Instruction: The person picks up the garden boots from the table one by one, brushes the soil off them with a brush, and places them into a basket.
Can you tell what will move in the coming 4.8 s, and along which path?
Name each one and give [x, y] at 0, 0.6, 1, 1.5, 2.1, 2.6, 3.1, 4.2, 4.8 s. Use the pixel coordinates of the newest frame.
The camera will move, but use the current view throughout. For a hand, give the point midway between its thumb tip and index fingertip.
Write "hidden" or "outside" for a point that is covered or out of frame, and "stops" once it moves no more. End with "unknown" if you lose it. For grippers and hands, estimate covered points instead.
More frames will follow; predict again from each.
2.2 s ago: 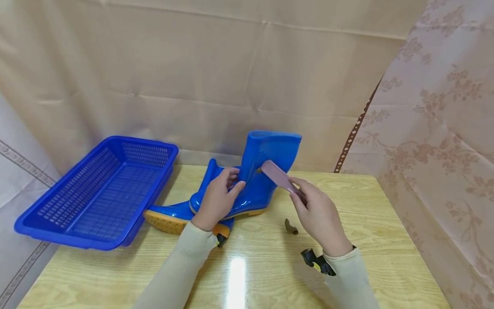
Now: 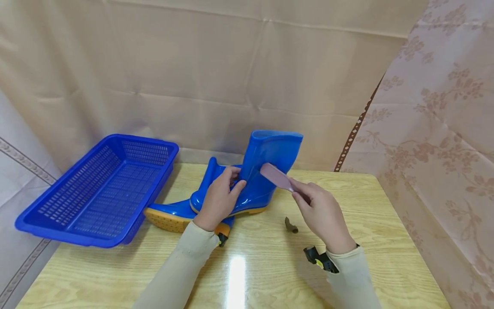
mauve hand brush: [283, 182] [279, 182] [285, 183] [280, 185] [281, 187] [273, 189] [270, 199] [276, 187] [282, 188]
small knobbly brown soil clump: hidden [272, 168] [274, 180] [278, 195] [271, 246] stops
right hand: [291, 187] [287, 187] [292, 188] [288, 189] [288, 194] [281, 197] [281, 207] [288, 206] [291, 206]

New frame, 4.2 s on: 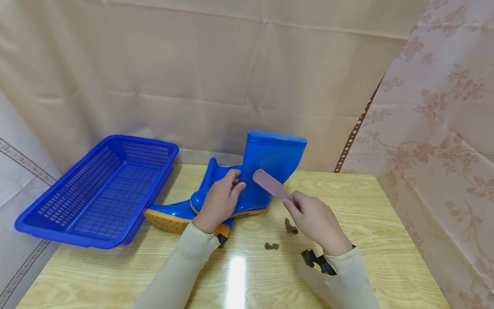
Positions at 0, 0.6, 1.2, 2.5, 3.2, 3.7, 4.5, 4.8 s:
blue rubber boot: [258, 178] [256, 178] [257, 179] [256, 178] [257, 178] [256, 178] [244, 164] [224, 162]
mauve hand brush: [276, 188] [282, 189] [279, 184] [294, 193] [301, 202] [300, 204] [311, 197] [310, 196]
left hand: [244, 178] [244, 178] [244, 179] [244, 178] [244, 178] [244, 178] [231, 160] [211, 155]
right hand: [288, 207] [291, 207] [289, 202] [301, 204] [310, 216] [307, 216] [317, 211] [316, 210]

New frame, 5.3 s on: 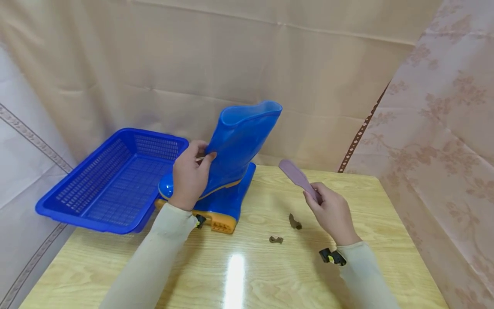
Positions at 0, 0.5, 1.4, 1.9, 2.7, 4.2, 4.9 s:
blue rubber boot: [225, 157] [217, 148] [128, 132] [120, 142] hidden [124, 151] [124, 151]
mauve hand brush: [300, 179] [292, 174] [288, 182] [286, 182] [291, 181] [297, 175] [293, 179]
left hand: [215, 150] [202, 138] [111, 125] [101, 137] unknown
right hand: [307, 192] [297, 186] [294, 195] [294, 194] [296, 193] [305, 191] [301, 193]

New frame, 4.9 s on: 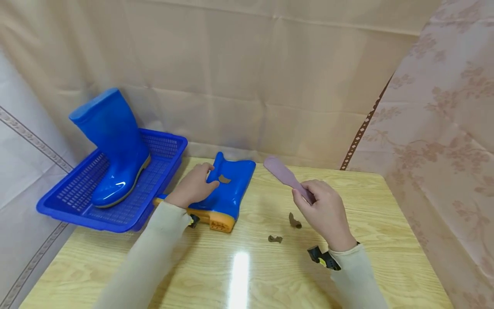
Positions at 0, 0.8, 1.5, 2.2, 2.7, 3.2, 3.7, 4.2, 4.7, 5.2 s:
blue rubber boot with creased top: [215, 197] [216, 196] [217, 196] [235, 169] [245, 181] [239, 175] stops
mauve hand brush: [289, 178] [285, 180] [285, 179] [285, 179] [284, 178] [285, 178] [281, 170] [274, 166] [263, 171] [261, 171]
flat brown soil clump: [225, 179] [225, 179] [226, 176] [234, 155] [247, 170] [244, 164] [238, 160] [239, 164] stops
left hand: [219, 174] [217, 176] [218, 174] [230, 152] [241, 167] [239, 162] [229, 161] [227, 163] [232, 168] [231, 167]
right hand: [297, 192] [294, 194] [294, 193] [294, 192] [291, 191] [291, 190] [289, 182] [281, 178] [272, 179] [270, 179]

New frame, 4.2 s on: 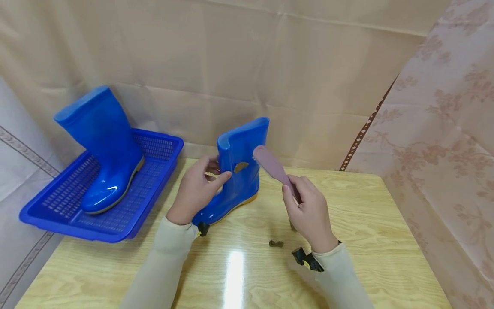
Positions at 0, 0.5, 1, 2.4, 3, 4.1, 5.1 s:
mauve hand brush: [277, 171] [266, 176] [264, 176] [265, 178] [263, 181] stops
right hand: [285, 183] [275, 184] [273, 185] [274, 185] [271, 188] stops

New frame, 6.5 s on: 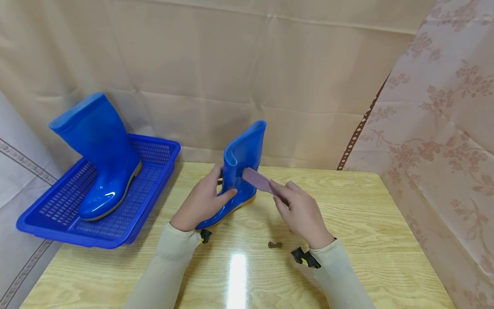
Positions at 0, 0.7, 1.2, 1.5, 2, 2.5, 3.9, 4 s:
blue rubber boot with creased top: [236, 180] [235, 180] [235, 179] [235, 180] [236, 180] [236, 181] [222, 173] [217, 173]
mauve hand brush: [265, 185] [261, 184] [270, 183] [275, 182] [258, 185] [267, 186] [275, 180] [275, 180]
flat brown soil clump: hidden hidden [249, 176] [252, 178] [254, 219] stops
left hand: [234, 176] [232, 173] [230, 171] [230, 170] [233, 172] [232, 173] [216, 180] [215, 180]
right hand: [272, 190] [269, 190] [278, 189] [283, 187] [268, 191] [274, 191] [283, 188] [283, 188]

